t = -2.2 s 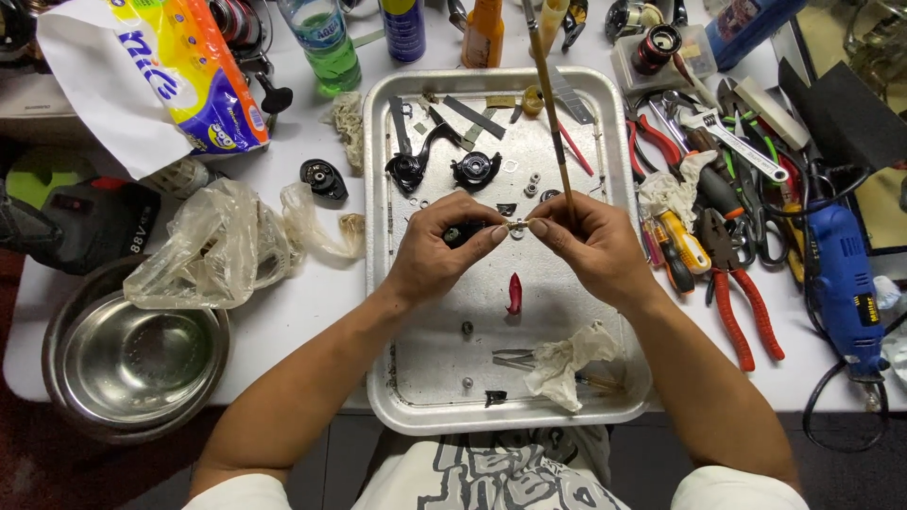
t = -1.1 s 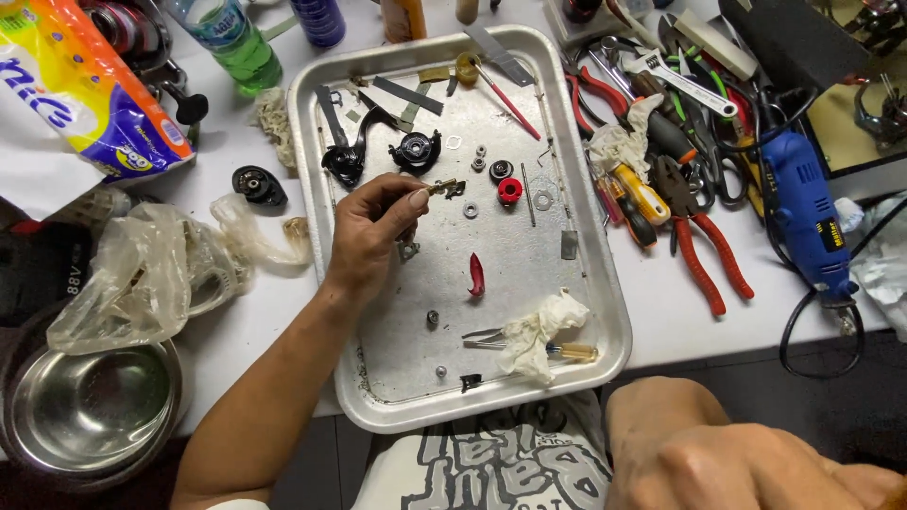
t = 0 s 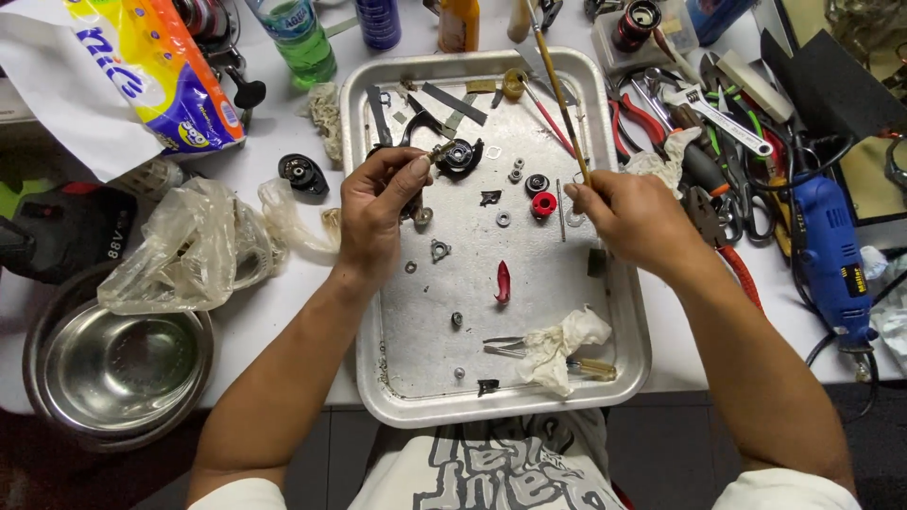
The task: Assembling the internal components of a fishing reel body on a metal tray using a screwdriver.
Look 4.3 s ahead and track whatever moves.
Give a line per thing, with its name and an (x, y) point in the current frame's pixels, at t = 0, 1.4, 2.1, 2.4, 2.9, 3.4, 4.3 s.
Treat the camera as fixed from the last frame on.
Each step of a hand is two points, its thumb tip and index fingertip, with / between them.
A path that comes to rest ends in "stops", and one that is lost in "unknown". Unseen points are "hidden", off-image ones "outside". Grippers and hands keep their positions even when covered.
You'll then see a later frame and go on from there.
black fishing reel body: (412, 203) (438, 223) (423, 211) (443, 232) (461, 242) (456, 239) (386, 182)
small brass pinion shaft: (438, 152) (506, 214) (485, 192) (484, 190) (505, 213) (501, 210) (416, 139)
left hand: (421, 160)/(425, 153) (490, 215)/(491, 208) (465, 198)/(470, 190) (461, 196)/(470, 187) (485, 211)/(492, 209) (481, 208)/(488, 204) (392, 142)/(398, 139)
right hand: (571, 191)/(584, 215) (505, 223)/(506, 200) (545, 195)/(550, 178) (550, 186)/(557, 173) (520, 208)/(521, 194) (515, 213)/(514, 195) (580, 148)/(585, 144)

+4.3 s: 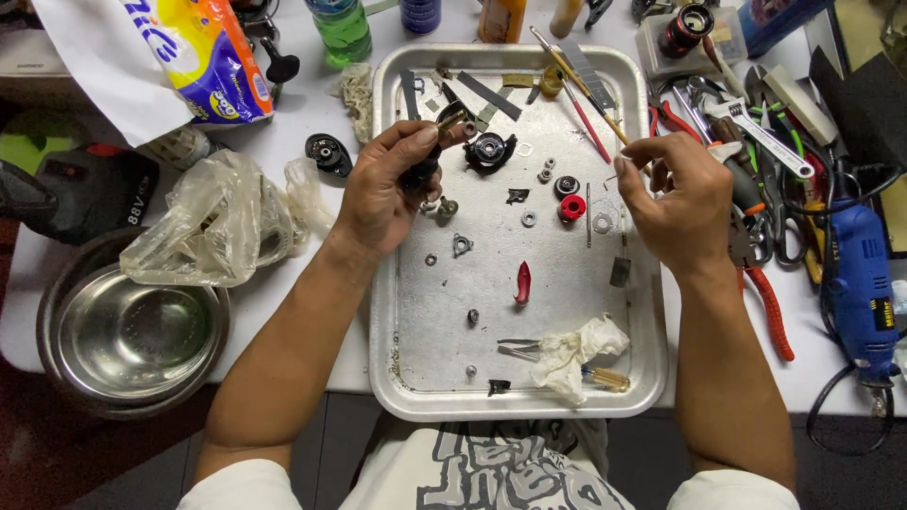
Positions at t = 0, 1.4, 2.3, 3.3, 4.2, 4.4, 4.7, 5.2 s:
black fishing reel body: (419, 173) (430, 180) (481, 238) (475, 218) (474, 211) stops
small brass pinion shaft: (455, 132) (467, 142) (532, 215) (531, 223) (538, 243) stops
left hand: (430, 133)/(436, 129) (442, 145)/(448, 143) (520, 209)/(526, 205) (514, 226)/(515, 212) (517, 218)/(513, 190) (516, 216)/(511, 188) stops
right hand: (622, 155)/(627, 151) (627, 151)/(632, 152) (542, 215)/(541, 201) (544, 232)/(540, 222) (551, 229)/(552, 222) (548, 234)/(546, 227) (543, 241)/(542, 232) (548, 246)/(547, 232)

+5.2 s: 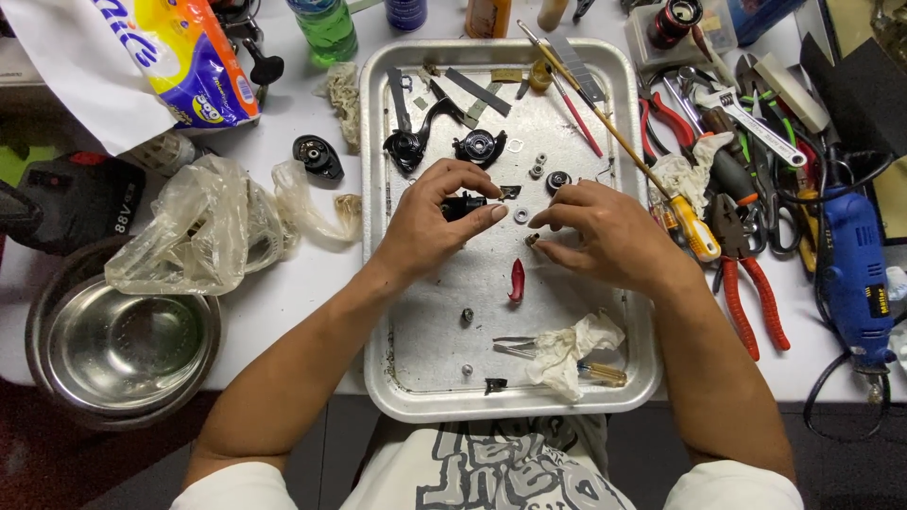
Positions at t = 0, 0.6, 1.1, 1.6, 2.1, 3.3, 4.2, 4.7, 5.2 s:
yellow-handled screwdriver: (689, 220) (689, 220) (689, 220) (689, 220) (689, 220) (719, 215) (610, 228) (566, 236) (556, 240)
black fishing reel body: (462, 208) (470, 208) (469, 205) (450, 190) (446, 178) (445, 177) (439, 213) (449, 217) (451, 221)
left hand: (503, 210)/(498, 192) (471, 176)/(497, 173) (456, 167)/(456, 167) (435, 156)/(459, 159) (416, 155)/(441, 150) (423, 151)/(439, 143) (436, 161)/(459, 190) (445, 161)/(472, 189) (449, 166)/(473, 195)
right hand: (540, 243)/(540, 229) (563, 193)/(559, 188) (642, 142)/(638, 162) (654, 144)/(668, 151) (730, 163)/(739, 175) (712, 228)/(744, 210) (656, 230)/(661, 207) (591, 234)/(593, 221) (574, 242)/(577, 229)

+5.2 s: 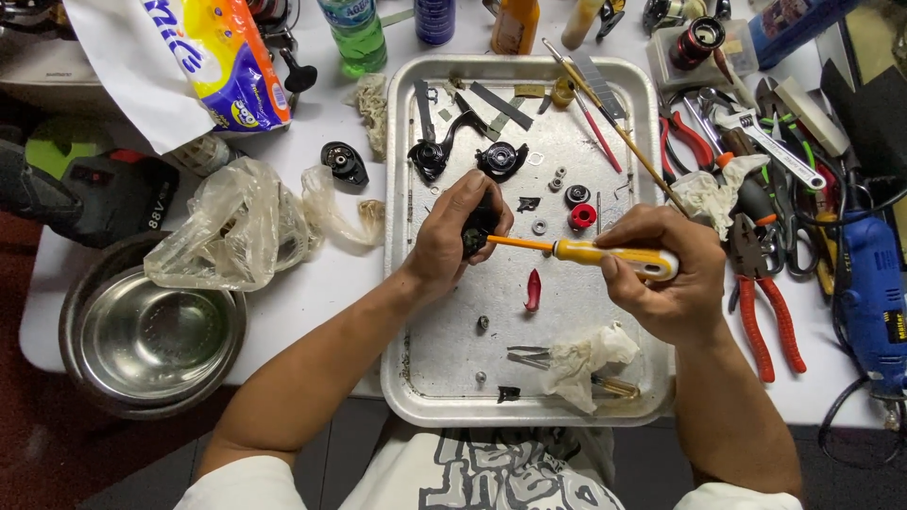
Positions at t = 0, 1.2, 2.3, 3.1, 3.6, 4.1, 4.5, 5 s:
yellow-handled screwdriver: (581, 252) (544, 250) (570, 242) (568, 238) (569, 236) stops
black fishing reel body: (476, 229) (463, 208) (476, 220) stops
left hand: (477, 177)/(499, 205) (461, 170)/(475, 187) (473, 172)/(493, 192) stops
right hand: (598, 255)/(602, 242) (557, 264)/(534, 252) (596, 251)/(602, 199) (610, 241)/(603, 199) (614, 235)/(601, 201) (614, 245)/(602, 193) (615, 232)/(601, 196) (611, 225)/(604, 180)

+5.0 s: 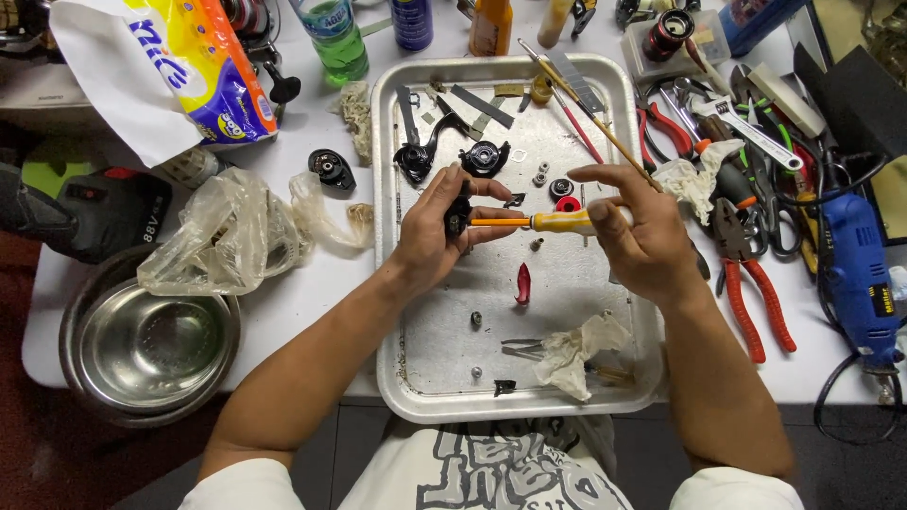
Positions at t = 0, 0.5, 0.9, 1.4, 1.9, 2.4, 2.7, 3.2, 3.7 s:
yellow-handled screwdriver: (551, 221) (550, 218) (549, 220) (547, 216) (546, 213) (550, 211) (586, 188) (672, 149) (634, 177)
black fishing reel body: (458, 214) (458, 215) (458, 217) (455, 217) (452, 214) (454, 213) (458, 222) (502, 237) (495, 219)
left hand: (452, 166)/(472, 187) (450, 166)/(471, 187) (452, 167)/(472, 189) (449, 167)/(470, 187) (444, 158)/(469, 189) (443, 160)/(469, 189) (457, 171)/(477, 192) (521, 247)/(521, 231) (480, 195)/(501, 190)
right hand: (587, 212)/(577, 169) (583, 222)/(581, 156) (582, 221)/(581, 163) (588, 206)/(579, 170) (576, 221)/(581, 188) (578, 219)/(588, 189) (626, 196)/(630, 171) (715, 169)/(708, 149) (585, 211)/(582, 208)

